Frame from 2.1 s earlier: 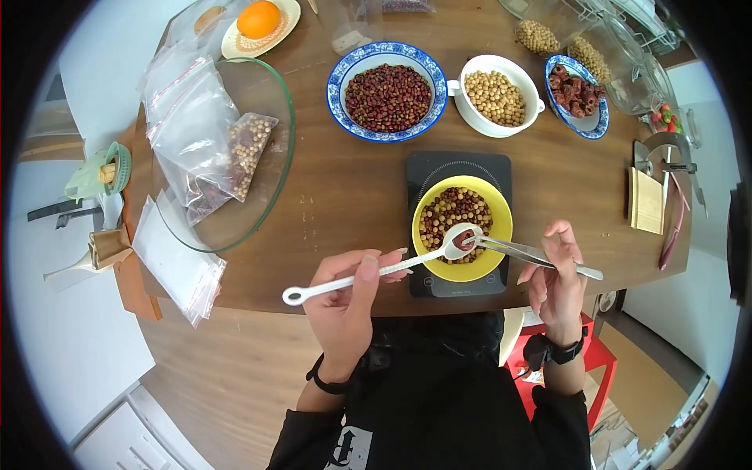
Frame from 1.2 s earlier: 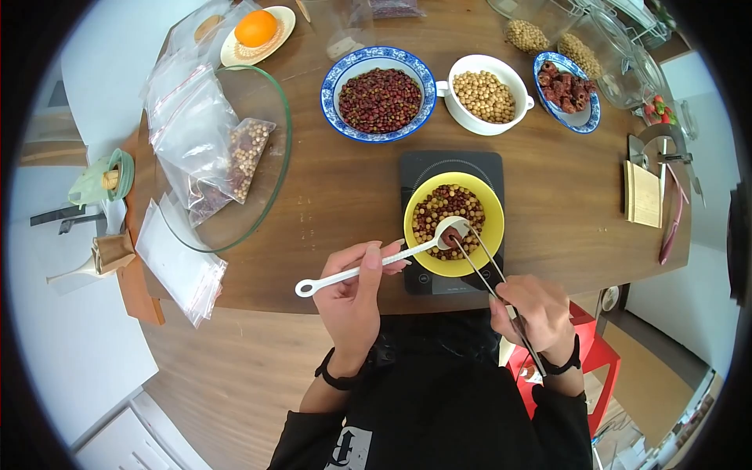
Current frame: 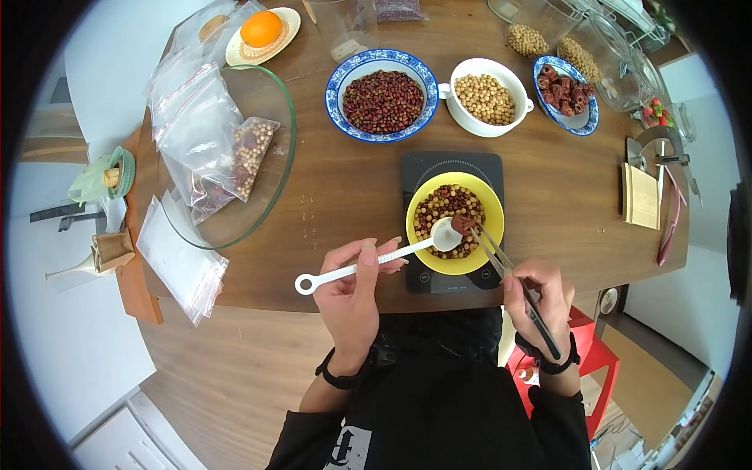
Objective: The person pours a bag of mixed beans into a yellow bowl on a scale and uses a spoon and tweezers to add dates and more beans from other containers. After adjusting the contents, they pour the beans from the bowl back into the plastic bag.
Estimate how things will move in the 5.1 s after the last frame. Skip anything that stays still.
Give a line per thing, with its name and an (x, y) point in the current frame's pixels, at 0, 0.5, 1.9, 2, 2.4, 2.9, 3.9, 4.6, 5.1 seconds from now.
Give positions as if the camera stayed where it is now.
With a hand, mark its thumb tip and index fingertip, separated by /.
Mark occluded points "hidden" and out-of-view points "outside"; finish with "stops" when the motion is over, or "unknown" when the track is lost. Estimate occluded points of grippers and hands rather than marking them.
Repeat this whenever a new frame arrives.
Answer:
white long-handled spoon: (391, 256) (393, 256) (421, 264) (421, 267) (427, 270) stops
metal tweezers: (516, 288) (525, 291) (549, 250) (550, 253) (533, 289) (523, 299) (534, 300) (522, 299) (618, 174)
dried red date: (463, 224) (461, 234) (519, 239) (499, 236) (469, 233) (465, 237) (476, 235) (467, 231) hidden
left hand: (365, 248)/(370, 237) (364, 248)/(369, 237) (409, 289)/(433, 271) (401, 281)/(426, 261) (392, 253)/(410, 234) (454, 250)/(466, 221) (466, 249)/(482, 218) (454, 241)/(471, 209) (411, 235)/(406, 182)
right hand: (504, 279)/(521, 269) (513, 279)/(530, 270) (568, 238)/(560, 220) (571, 238)/(567, 228) (532, 293)/(556, 286) (511, 303)/(528, 305) (514, 300)/(548, 280) (513, 301)/(540, 296) (618, 150)/(631, 157)

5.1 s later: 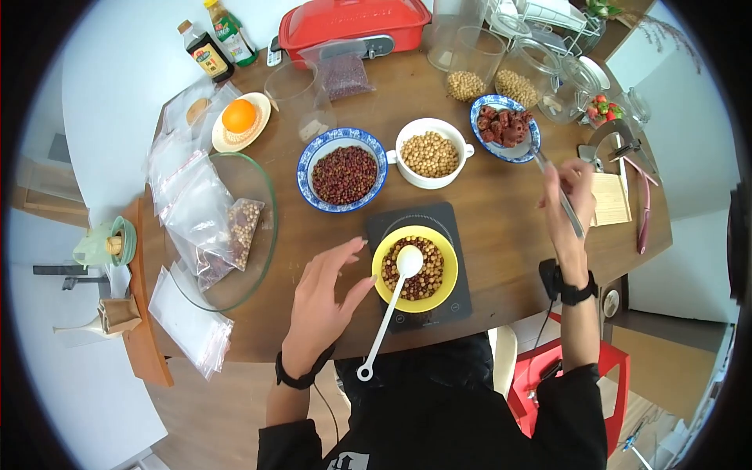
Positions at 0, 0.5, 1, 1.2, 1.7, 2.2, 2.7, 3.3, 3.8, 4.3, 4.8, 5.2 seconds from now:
white long-handled spoon: (392, 303) (392, 303) (366, 304) (377, 312) (395, 335) (441, 345) (505, 270) (490, 243) (480, 300) (477, 308) (475, 307) (468, 304)
metal tweezers: (557, 188) (570, 229) (514, 264) (509, 256) (501, 243) stops
yellow bowl of mixed beans: (415, 269) (415, 269) (415, 269) (415, 269) (415, 269) (415, 269) (414, 268) (422, 277) (398, 283) (385, 284) (395, 286) (376, 284)
left hand: (373, 283)/(360, 243) (360, 331)/(365, 302) (364, 314)/(368, 305) (373, 321)/(380, 313) (395, 333)/(399, 325) (449, 361)/(458, 348) (404, 313)/(392, 287) (394, 299)/(376, 264) (363, 315)/(346, 274) (358, 321)/(332, 282) (361, 320)/(341, 282) (342, 319)/(323, 281)
right hand: (549, 167)/(564, 168) (571, 215)/(583, 211) (501, 265)/(507, 256) (502, 266)/(506, 260) (506, 260)/(503, 252) (455, 387)/(460, 364) (524, 309)/(529, 288) (537, 282)/(519, 261) (531, 346)/(513, 320) (520, 351)/(509, 327) (519, 356)/(511, 328) (511, 343)/(501, 322)

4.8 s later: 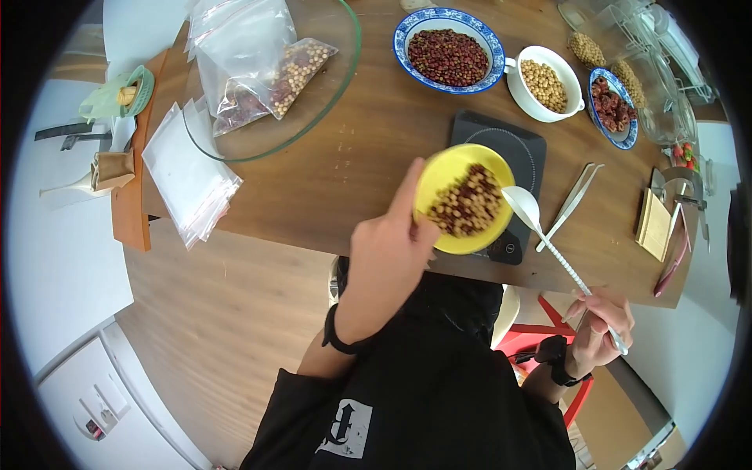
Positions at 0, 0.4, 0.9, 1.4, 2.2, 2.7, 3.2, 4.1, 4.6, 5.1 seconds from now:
white long-handled spoon: (562, 261) (555, 254) (544, 251) (526, 250) (521, 262) (514, 269) (517, 266) (509, 269) (504, 265) (501, 253)
yellow bowl of mixed beans: (463, 199) (443, 187) (454, 202) (448, 213) (440, 219) stops
left hand: (423, 221)/(416, 166) (399, 213)/(395, 156) (402, 222)/(407, 164) (391, 225)/(408, 169) (389, 234)/(399, 177) (382, 232)/(399, 180) unknown
right hand: (596, 334)/(590, 300) (593, 317)/(580, 289) (586, 310)/(575, 282) (578, 303)/(560, 278) (582, 305)/(562, 282) (580, 303)/(556, 286) (587, 288)/(563, 278) (579, 280)/(556, 275) (578, 273)/(551, 268) (577, 251)/(551, 254)

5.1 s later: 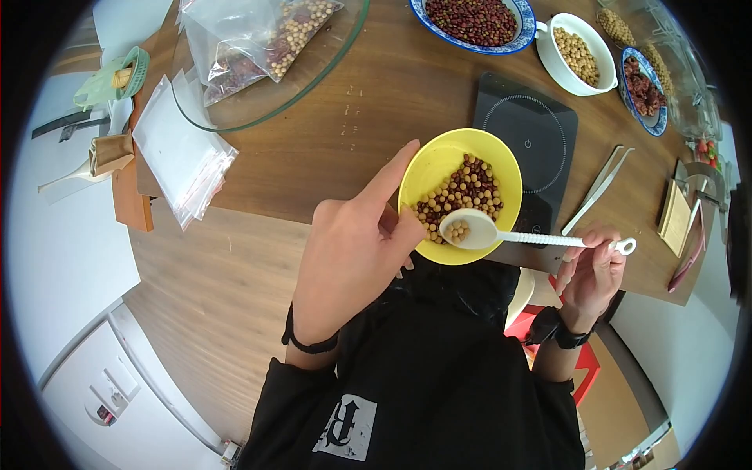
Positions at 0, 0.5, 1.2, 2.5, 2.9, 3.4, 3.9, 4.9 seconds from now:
white long-handled spoon: (531, 237) (531, 241) (518, 248) (503, 255) (508, 254) (503, 241) (553, 197) (543, 236)
yellow bowl of mixed beans: (459, 196) (459, 194) (457, 193) (452, 193) (452, 197) (452, 198) (467, 184) (489, 197)
left hand: (414, 217)/(411, 151) (411, 217)/(411, 150) (411, 215)/(408, 152) (408, 214)/(403, 154) (404, 218)/(406, 157) (406, 218)/(405, 158) (411, 201)/(417, 142) (439, 219)/(442, 154)
right hand: (614, 244)/(586, 243) (609, 269)/(582, 258) (590, 281)/(563, 269) (571, 301)/(540, 280) (578, 285)/(547, 275) (582, 249)/(551, 250) (621, 222)/(602, 215) (614, 254)/(589, 249)

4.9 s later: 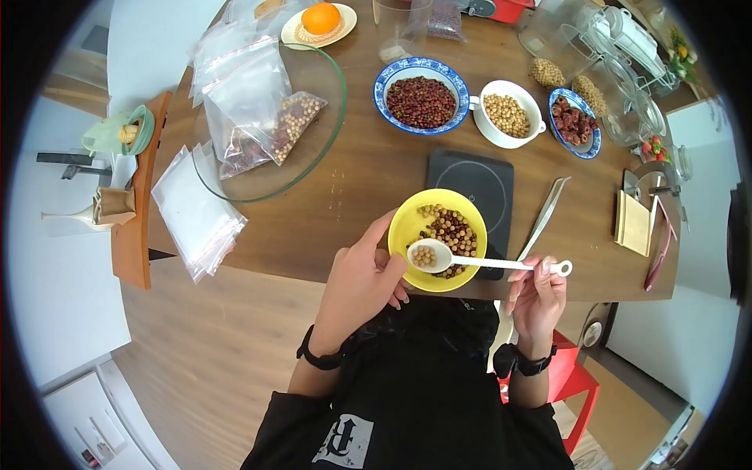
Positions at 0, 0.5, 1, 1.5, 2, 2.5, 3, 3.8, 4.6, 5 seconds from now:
white long-handled spoon: (484, 262) (487, 245) (485, 251) (476, 257) (456, 274) (453, 281) (461, 288) hidden (460, 295) (458, 294)
metal tweezers: (543, 219) (543, 219) (543, 219) (543, 219) (546, 220) (600, 256) (562, 268) (533, 279) stops
yellow bowl of mixed beans: (437, 240) (437, 221) (449, 213) stops
left hand: (401, 258)/(400, 215) (403, 238)/(402, 202) (454, 270)/(461, 269) (479, 248)/(489, 273) (462, 267)/(463, 298) (463, 282)/(457, 307) (468, 293)/(461, 316) unknown
right hand: (547, 261)/(524, 263) (546, 254)/(528, 251) (527, 286)/(515, 274) (512, 301)/(525, 270) (550, 231)/(552, 221) (596, 251)/(608, 238) (613, 260)/(547, 244) (503, 272)/(515, 259) (496, 280)/(508, 262) (499, 274)/(507, 260)

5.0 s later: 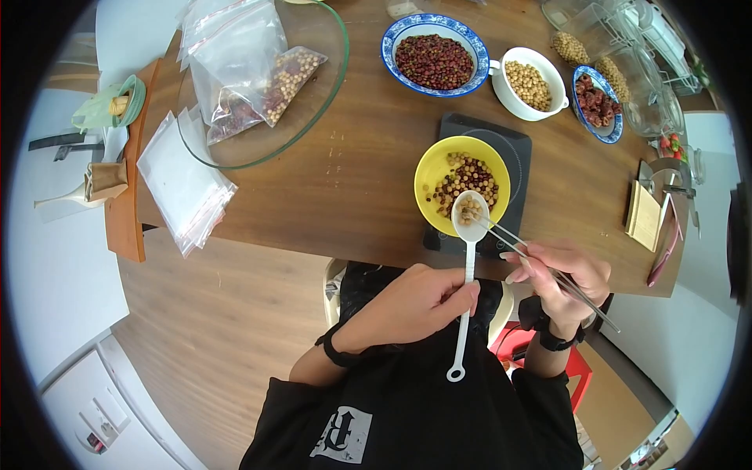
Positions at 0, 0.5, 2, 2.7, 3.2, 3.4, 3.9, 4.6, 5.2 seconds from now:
white long-handled spoon: (469, 280) (448, 276) (452, 265) (457, 259) (462, 256) (487, 251) (523, 244) (576, 128) (582, 200)
metal tweezers: (550, 270) (564, 235) (559, 221) (549, 202) stops
left hand: (477, 288)/(465, 310) (459, 279)/(448, 304) (462, 266)/(452, 294) (466, 257)/(460, 286) (471, 254)/(469, 285) (496, 249)/(497, 280) (537, 249)/(536, 274) (470, 253)/(424, 150) (476, 234)/(433, 144)
right hand: (518, 263)/(529, 249) (545, 225)/(550, 218) (549, 224)/(559, 211) (553, 226)/(547, 203) (551, 251)/(551, 222) (508, 302)/(526, 278) (541, 292)/(530, 288) (580, 146)/(582, 146) (594, 236)/(597, 229)

